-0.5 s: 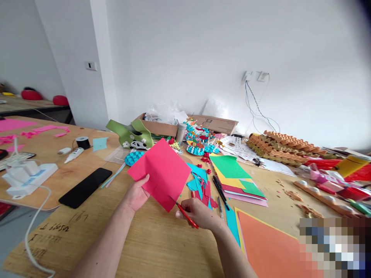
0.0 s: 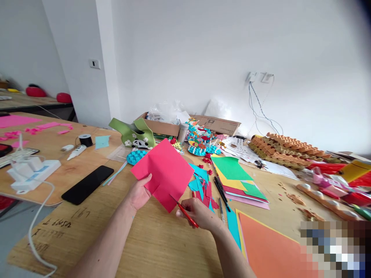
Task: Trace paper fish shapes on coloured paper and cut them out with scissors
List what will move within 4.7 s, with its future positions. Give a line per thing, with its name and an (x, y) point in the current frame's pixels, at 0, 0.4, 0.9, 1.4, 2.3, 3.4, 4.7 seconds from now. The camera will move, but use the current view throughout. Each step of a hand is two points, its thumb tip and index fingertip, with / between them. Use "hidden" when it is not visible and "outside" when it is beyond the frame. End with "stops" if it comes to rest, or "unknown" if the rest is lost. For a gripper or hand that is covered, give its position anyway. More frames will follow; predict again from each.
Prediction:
large red paper sheet: (163, 174) (165, 175) (166, 176) (166, 177) (168, 179) (170, 181) (169, 183)
left hand: (153, 175)/(155, 171) (154, 176)/(157, 170) (155, 176)/(158, 170) (156, 177)/(158, 171) (158, 178)/(160, 174) (159, 179)/(161, 174) (161, 180)/(163, 177)
right hand: (175, 213)/(185, 218) (175, 213)/(184, 219) (174, 214)/(184, 221) (174, 214)/(182, 221) (171, 214)/(183, 224) (171, 214)/(184, 223) (171, 217)/(189, 227)

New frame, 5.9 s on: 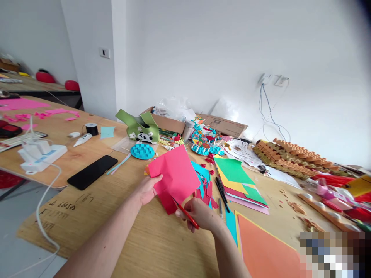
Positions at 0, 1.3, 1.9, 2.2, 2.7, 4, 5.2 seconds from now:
left hand: (165, 176)/(167, 172) (165, 175)/(167, 174) (170, 183)/(170, 177) (172, 189)/(170, 179) (172, 189)/(171, 179) (171, 189)/(170, 180) (172, 184)/(172, 179)

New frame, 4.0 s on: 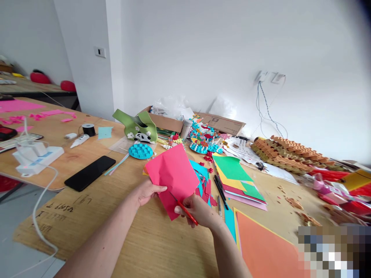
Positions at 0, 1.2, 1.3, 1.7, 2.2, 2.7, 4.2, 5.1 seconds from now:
large red paper sheet: (172, 178) (173, 178) (173, 178) (173, 179) (174, 179) (173, 175) (178, 171) (183, 168)
red-handled scissors: (185, 210) (185, 212) (185, 212) (185, 210) (184, 210) (191, 214) (182, 251) (182, 251)
left hand: (169, 188)/(169, 179) (170, 183)/(170, 178) (170, 183)/(170, 178) (171, 184)/(171, 179) (171, 185)/(172, 180) (170, 183)/(170, 177) (190, 195)/(194, 192) unknown
right hand: (173, 210)/(188, 217) (172, 211)/(189, 218) (172, 212)/(189, 218) (172, 212)/(188, 217) (172, 212)/(188, 217) (178, 216)/(192, 222) unknown

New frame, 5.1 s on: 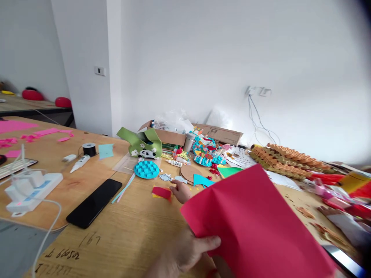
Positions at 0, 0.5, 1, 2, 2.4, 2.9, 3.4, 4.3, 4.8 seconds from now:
large red paper sheet: (211, 196) (203, 192) (253, 220) outside outside outside outside stops

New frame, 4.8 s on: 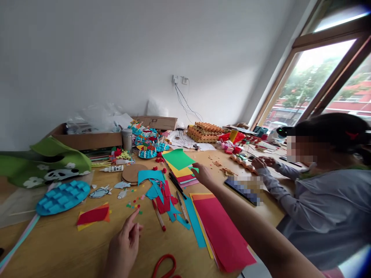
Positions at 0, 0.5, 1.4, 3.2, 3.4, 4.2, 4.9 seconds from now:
red-handled scissors: (165, 268) (165, 268) (165, 268) (165, 268) (165, 268) (165, 268) (184, 264)
large green paper sheet: (179, 159) (177, 157) (172, 141) (134, 258) (147, 228) outside outside
left hand: (138, 224)/(139, 212) (140, 230)/(143, 214) (137, 216)/(142, 211) unknown
right hand: (192, 170)/(191, 166) (175, 169)/(175, 166) (182, 164)/(173, 160) (152, 200)/(157, 201) (172, 195)/(175, 196) (151, 217)/(152, 230) (194, 256)/(188, 263)

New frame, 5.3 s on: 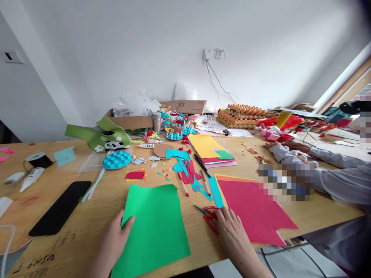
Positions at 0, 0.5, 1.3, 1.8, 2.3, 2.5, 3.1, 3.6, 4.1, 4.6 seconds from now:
large green paper sheet: (154, 229) (156, 227) (156, 214) stops
left hand: (136, 214)/(133, 212) (148, 228)/(141, 208) (154, 225)/(151, 207) (156, 211)/(155, 203) (153, 198)/(162, 194) stops
right hand: (214, 215)/(214, 218) (172, 218)/(169, 199) (158, 203)/(162, 184) (159, 203)/(162, 184) (162, 189)/(161, 178) (160, 166)/(158, 163) (154, 161)/(155, 157) unknown

